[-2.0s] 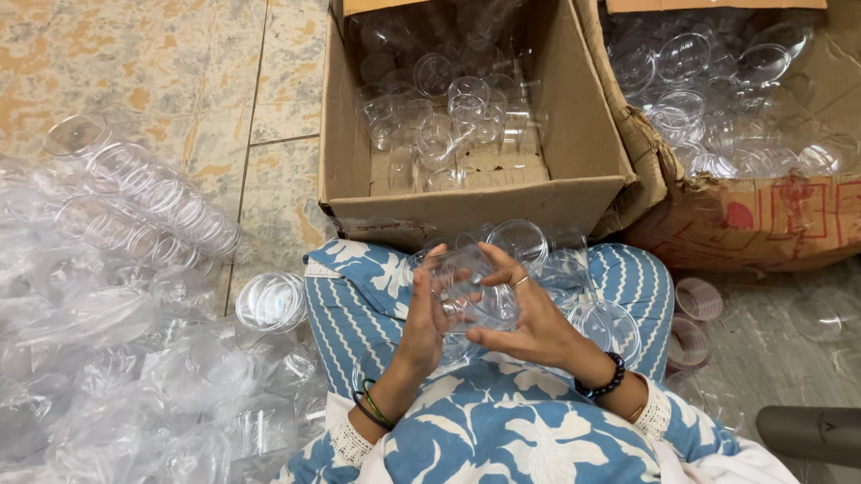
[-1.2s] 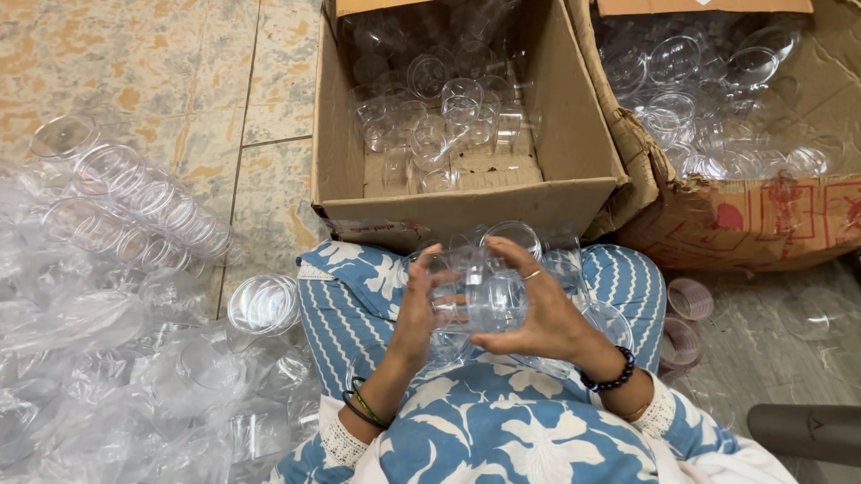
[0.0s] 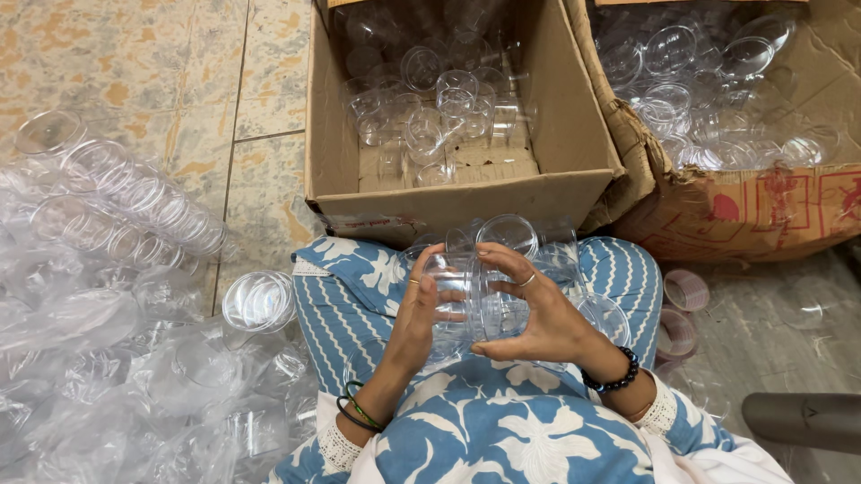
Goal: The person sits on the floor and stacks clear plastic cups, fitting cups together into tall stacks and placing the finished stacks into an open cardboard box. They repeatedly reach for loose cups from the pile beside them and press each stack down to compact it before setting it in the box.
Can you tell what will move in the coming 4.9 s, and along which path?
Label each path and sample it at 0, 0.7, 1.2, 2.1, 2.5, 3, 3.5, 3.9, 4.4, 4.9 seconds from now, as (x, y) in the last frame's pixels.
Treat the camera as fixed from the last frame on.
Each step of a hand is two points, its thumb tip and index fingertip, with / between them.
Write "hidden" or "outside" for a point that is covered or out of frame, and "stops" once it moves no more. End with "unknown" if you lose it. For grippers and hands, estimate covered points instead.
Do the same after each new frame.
clear plastic cup: (460, 296) (447, 283) (374, 301) (224, 290) (213, 271) (220, 271) (176, 245) (124, 238) stops
stack of clear plastic cups: (258, 302) (258, 302) (258, 302) (253, 302) (245, 286) (250, 285) (207, 263) (165, 253) stops
clear plastic lid: hidden hidden hidden hidden hidden hidden hidden hidden (419, 260) (568, 242)
left hand: (424, 281)/(439, 248) (460, 296)/(424, 249) (445, 332)/(384, 253) (290, 306)/(222, 300) (288, 295)/(232, 291) (300, 296)/(302, 291) (261, 269)/(244, 299) (217, 263)/(217, 263) (270, 282)/(263, 281) (452, 268)/(444, 221)
right hand: (480, 352)/(481, 256) (467, 324)/(463, 248) (458, 288)/(451, 245) (460, 296)/(460, 249) (455, 301)/(453, 266) (444, 306)/(442, 273) (448, 289)/(446, 259) (457, 247)/(460, 227) (425, 292)/(416, 270) (590, 234)/(589, 211)

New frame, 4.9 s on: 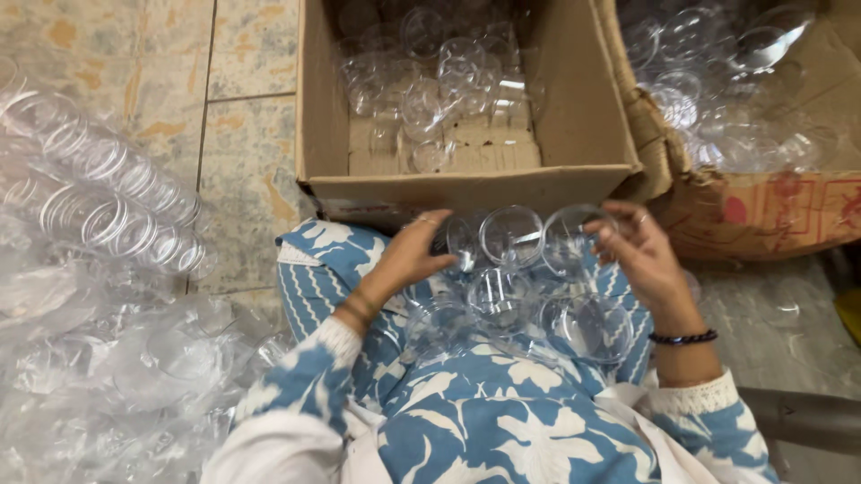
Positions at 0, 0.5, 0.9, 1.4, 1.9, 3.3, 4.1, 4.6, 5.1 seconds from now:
clear plastic cup: (457, 242) (465, 223) (470, 241) (493, 267) (497, 277) (487, 276) (488, 274) (515, 287) (510, 292)
clear plastic lid: (579, 241) (557, 270) (557, 262) (512, 262) (512, 271) (493, 275) (491, 271) (530, 286) (524, 292)
left hand: (454, 260)/(448, 210) (471, 256)/(445, 191) (487, 287)/(444, 205) (491, 306)/(482, 219) (496, 322)/(486, 231) (496, 327)/(470, 242) (502, 327)/(458, 229) (524, 332)/(524, 260) (516, 335)/(539, 277)
right hand: (603, 234)/(603, 209) (536, 310)/(575, 245) (540, 304)/(578, 212) (495, 307)/(503, 217) (497, 314)/(504, 228) (498, 290)/(499, 274) (707, 210)/(719, 216) (537, 311)/(549, 264) (538, 307)/(540, 291)

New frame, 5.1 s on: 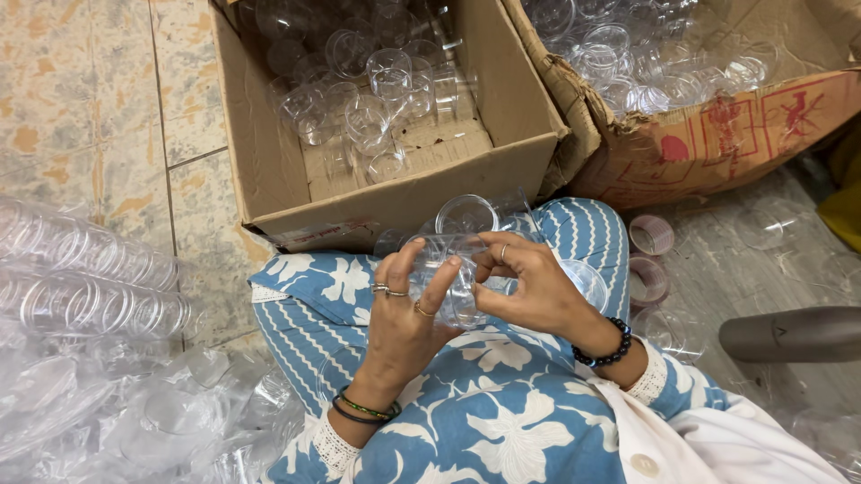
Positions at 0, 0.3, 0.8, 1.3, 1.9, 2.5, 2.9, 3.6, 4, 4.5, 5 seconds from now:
clear plastic cup: (447, 281) (444, 283) (437, 276) (445, 291) (450, 297) (455, 309) (414, 283) (417, 282) (447, 295) (445, 306) (422, 290)
clear plastic lid: (460, 278) (458, 280) (440, 274) (447, 287) (453, 294) (485, 301) (642, 239) hidden hidden hidden hidden
clear plastic lid: hidden hidden hidden hidden hidden hidden (537, 296) (543, 294) (497, 300) (450, 307) (406, 296)
left hand: (467, 320)/(456, 262) (464, 327)/(459, 267) (463, 325)/(406, 237) (466, 340)/(422, 249) (466, 348)/(427, 253) (460, 361)/(434, 264) (434, 328)/(379, 246) (440, 321)/(379, 246) (471, 342)/(424, 250) (464, 356)/(431, 260) (447, 342)/(379, 258)
right hand: (478, 289)/(479, 274) (473, 291)/(478, 262) (484, 272)/(480, 251) (464, 300)/(452, 285) (463, 306)/(456, 291) (486, 351)/(467, 252) (620, 274)/(663, 217) (540, 326)/(560, 260) (488, 351)/(490, 254) (454, 359)/(442, 257) (453, 287)/(434, 248)

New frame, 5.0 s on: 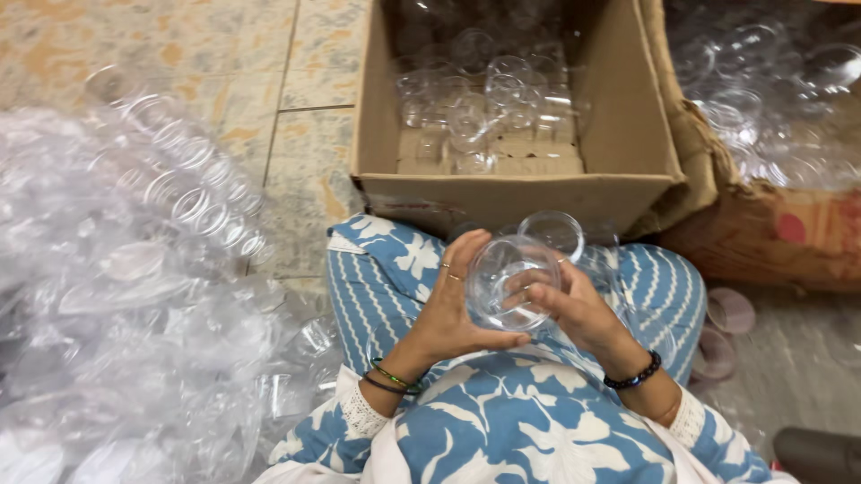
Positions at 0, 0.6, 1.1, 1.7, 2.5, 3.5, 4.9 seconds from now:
clear plastic cup: (513, 282) (170, 193) (154, 176) (146, 171) stops
clear plastic lid: (515, 280) (169, 190) (153, 171) hidden hidden hidden hidden
clear plastic lid: hidden hidden hidden (517, 287) (678, 257) (556, 241) (581, 269)
left hand: (517, 340)/(482, 240) (148, 183)/(162, 214) (120, 161)/(146, 205) (377, 320)/(372, 319) (501, 240)/(499, 219) (367, 213)/(370, 246) (496, 182)/(488, 187)
right hand: (538, 290)/(521, 250) (519, 280)/(525, 230) (517, 282)/(521, 242) (491, 316)/(493, 290) (689, 263)/(692, 251) (575, 245)/(570, 228) (612, 273)/(614, 246)

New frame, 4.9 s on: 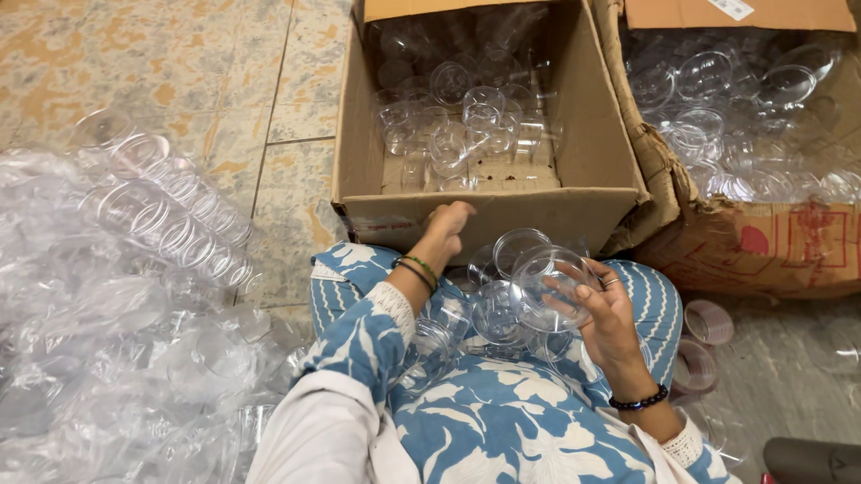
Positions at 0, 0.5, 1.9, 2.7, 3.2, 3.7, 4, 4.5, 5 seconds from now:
clear plastic lid: (553, 288) (589, 271) (513, 301) (476, 275) (351, 243) (295, 277) (271, 256) (273, 247) (273, 247)
clear plastic cup: hidden (479, 264) (480, 301) (476, 281) (348, 252) (296, 282) (272, 259) (275, 249) (275, 249)
clear plastic cup: hidden hidden hidden hidden hidden (418, 350) (418, 350) (418, 350) (402, 326)
left hand: (473, 206)/(468, 211) (488, 244)/(469, 221) (461, 284)/(482, 263) (459, 287)/(451, 243) (380, 280)/(329, 248) (302, 278)/(290, 265) (285, 268)/(273, 251) (295, 253)/(271, 241) (388, 311)/(379, 305)
right hand: (582, 291)/(584, 263) (603, 287)/(622, 253) (486, 355)/(513, 259) (515, 287)/(511, 255) (477, 291)/(480, 246) (496, 290)/(504, 256) (492, 284)/(497, 253) (478, 272)/(485, 253) (518, 281)/(527, 263)

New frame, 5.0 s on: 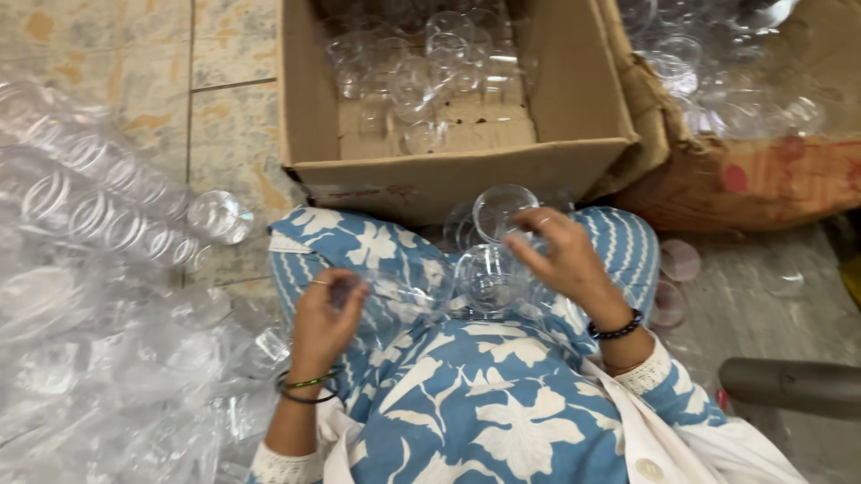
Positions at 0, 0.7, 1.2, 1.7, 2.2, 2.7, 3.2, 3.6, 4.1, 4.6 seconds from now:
clear plastic cup: (383, 298) (463, 294) (489, 279) (454, 267) (461, 262) (463, 284) (466, 261) (468, 262) (329, 222) (203, 201)
clear plastic lid: hidden hidden hidden (600, 241) (519, 272) (504, 284) (490, 265) (472, 259) (331, 213) (200, 197)
left hand: (366, 285)/(354, 278) (442, 277)/(431, 275) (499, 320)/(486, 249) (475, 289)/(443, 226) (426, 271)/(440, 218) (452, 286)/(449, 229) (472, 279)/(436, 228) (449, 270)/(440, 224) (373, 256)/(302, 227) (240, 214)/(190, 203)
right hand: (508, 242)/(516, 221) (498, 290)/(491, 267) (612, 270)/(645, 251) (576, 246)/(617, 222) (505, 320)/(528, 241) (492, 341)/(509, 243) (478, 316)/(495, 242) (505, 277)/(496, 232) (463, 262)/(459, 204) (487, 239)/(486, 210)

